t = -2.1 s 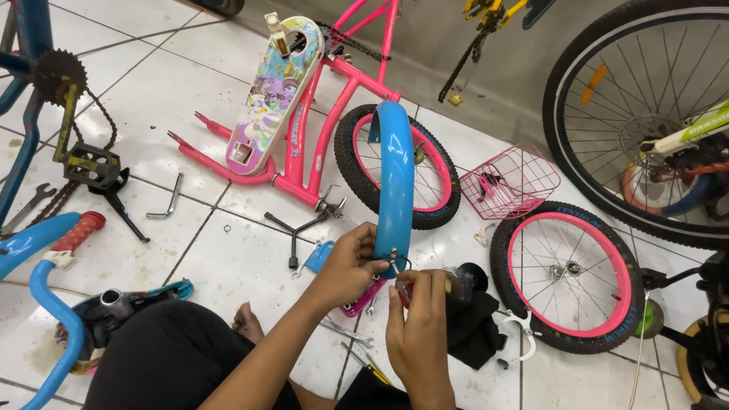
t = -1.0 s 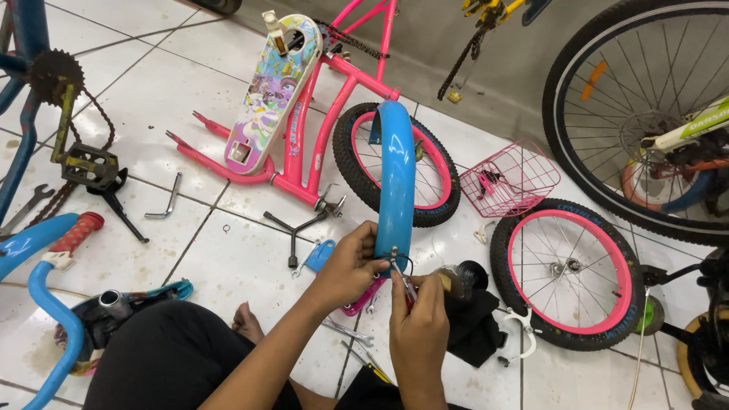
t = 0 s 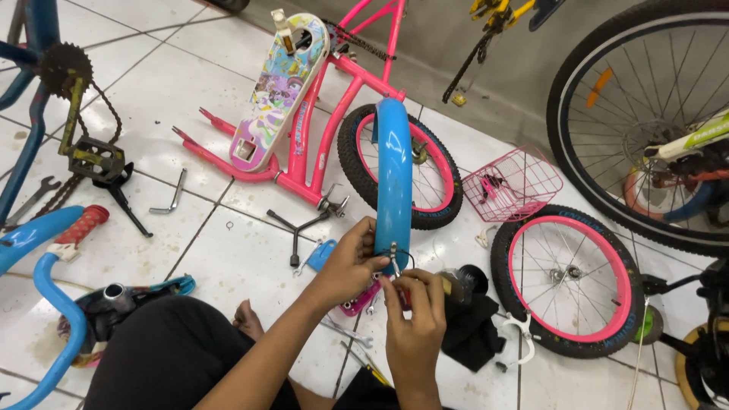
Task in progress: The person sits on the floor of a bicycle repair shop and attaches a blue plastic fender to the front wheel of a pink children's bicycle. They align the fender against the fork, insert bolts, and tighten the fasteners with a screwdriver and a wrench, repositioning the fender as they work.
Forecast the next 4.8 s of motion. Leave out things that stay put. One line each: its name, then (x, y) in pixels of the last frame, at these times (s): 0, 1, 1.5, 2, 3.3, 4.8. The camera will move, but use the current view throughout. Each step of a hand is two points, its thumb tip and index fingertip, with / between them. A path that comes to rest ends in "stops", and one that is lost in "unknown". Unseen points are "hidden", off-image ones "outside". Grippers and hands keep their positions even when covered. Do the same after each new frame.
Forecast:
right hand: (381, 290)/(391, 290) (394, 301)/(403, 285) (402, 306)/(406, 290) (400, 294)/(406, 292) (396, 305)/(398, 275) (389, 295)/(406, 273)

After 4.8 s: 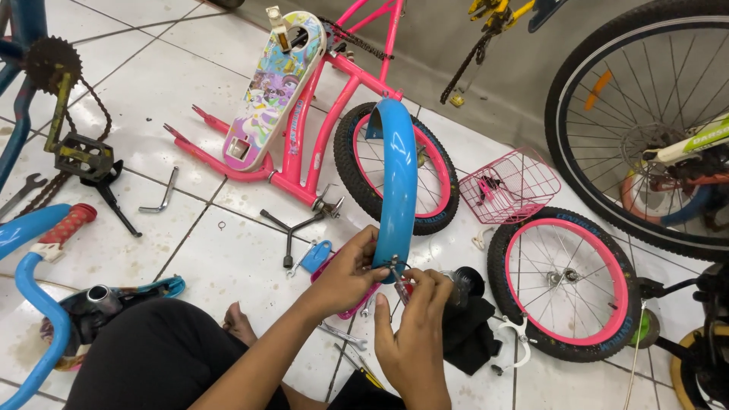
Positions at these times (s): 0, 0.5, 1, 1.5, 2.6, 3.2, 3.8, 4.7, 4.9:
right hand: (385, 299)/(402, 276) (385, 297)/(395, 283) (386, 294)/(404, 289) (388, 296)/(392, 285) (384, 290)/(399, 287) (392, 300)/(400, 282) (383, 293)/(398, 274) (382, 299)/(390, 288) (381, 297)/(388, 289)

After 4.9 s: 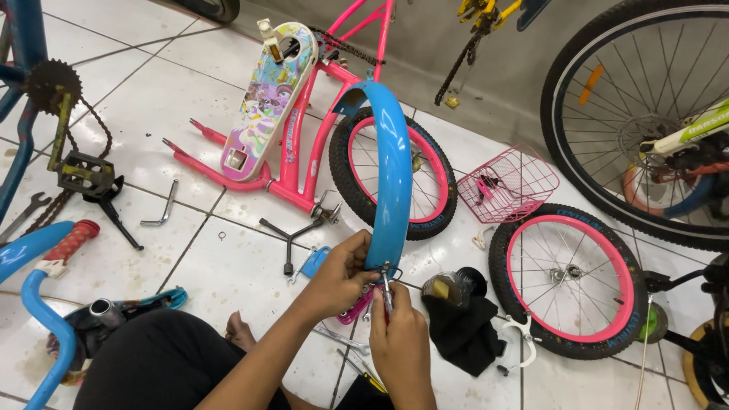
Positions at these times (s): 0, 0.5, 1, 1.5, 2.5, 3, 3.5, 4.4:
right hand: (377, 298)/(385, 291) (382, 290)/(382, 288) (378, 295)/(377, 299) (376, 294)/(382, 304) (389, 291)/(379, 309) (378, 297)/(381, 303) (384, 288)/(371, 295) (379, 291)/(384, 292)

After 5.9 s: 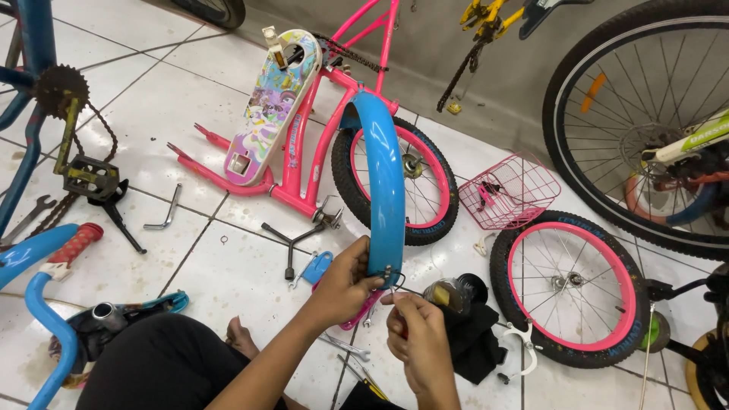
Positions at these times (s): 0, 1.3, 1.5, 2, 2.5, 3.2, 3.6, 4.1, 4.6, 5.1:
blue plastic fender: (386, 182) (417, 185) (422, 184) (415, 189) (422, 183) (414, 183) (406, 180) (415, 187) (412, 186) (400, 189)
left hand: (376, 284)/(386, 255) (376, 300)/(403, 267) (376, 298)/(399, 272) (381, 301)/(400, 279) (380, 301)/(406, 275) (379, 302)/(406, 264) (380, 299)/(403, 261) (374, 302)/(399, 274) (386, 304)/(405, 275) (386, 298)/(404, 264)
right hand: (401, 297)/(384, 300) (398, 311)/(401, 303) (395, 309)/(397, 309) (398, 300)/(402, 304) (406, 297)/(396, 304) (400, 304)/(402, 294) (395, 303)/(404, 295) (411, 297)/(410, 291) (399, 309)/(406, 296) (398, 303)/(399, 287)

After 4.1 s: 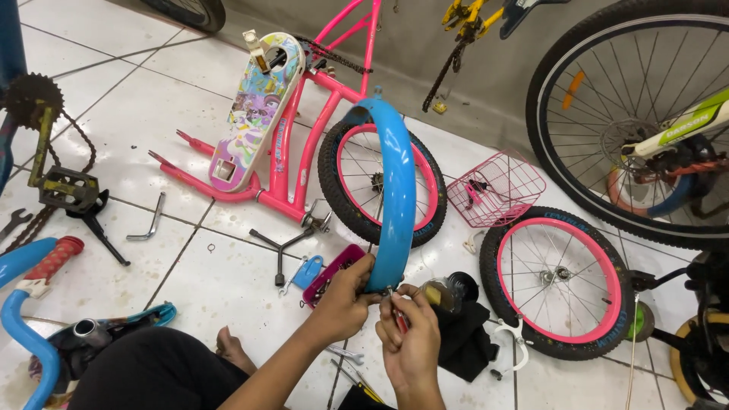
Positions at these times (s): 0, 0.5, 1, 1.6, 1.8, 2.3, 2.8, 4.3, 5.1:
blue plastic fender: (400, 187) (397, 186) (385, 189) (391, 184) (396, 191) (400, 186) (388, 190) (388, 200) (388, 202)
red-handled screwdriver: (400, 318) (398, 317) (399, 320) (395, 310) (397, 310) (396, 314) (397, 313) (433, 306) (425, 303)
left hand: (362, 303)/(387, 275) (374, 304)/(392, 275) (374, 298)/(391, 264) (374, 302)/(393, 265) (374, 303)/(392, 276) (367, 303)/(391, 272) (370, 303)/(389, 271) (372, 296)/(383, 258) (376, 280)/(381, 258)
right hand: (399, 296)/(398, 291) (388, 309)/(394, 296) (386, 303)/(387, 287) (390, 302)/(396, 291) (392, 303)/(399, 296) (386, 305)/(391, 296) (385, 309)/(394, 289) (400, 297)/(414, 290) (407, 303)/(408, 276)

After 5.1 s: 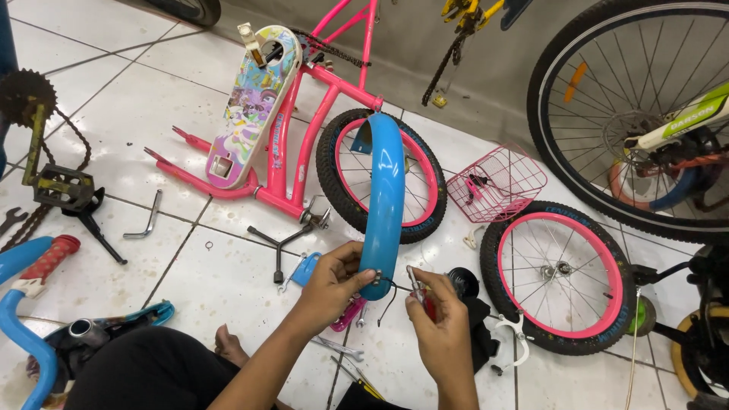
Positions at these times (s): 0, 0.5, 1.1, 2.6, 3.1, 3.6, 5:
blue plastic fender: (387, 198) (382, 197) (390, 200) (375, 178) (382, 181) (365, 173) (348, 191)
red-handled screwdriver: (425, 301) (401, 307) (400, 307) (384, 311) (383, 309) (431, 293) hidden
left hand: (375, 277)/(380, 255) (370, 275)/(377, 252) (374, 280)/(381, 255) (366, 285)/(372, 270) (367, 285)/(375, 272) (353, 269)/(357, 257) (349, 268)/(357, 242)
right hand: (406, 301)/(407, 274) (385, 307)/(387, 288) (386, 307)/(389, 291) (369, 304)/(382, 283) (376, 293)/(381, 291) (425, 279)/(411, 288) (371, 320)/(379, 308)

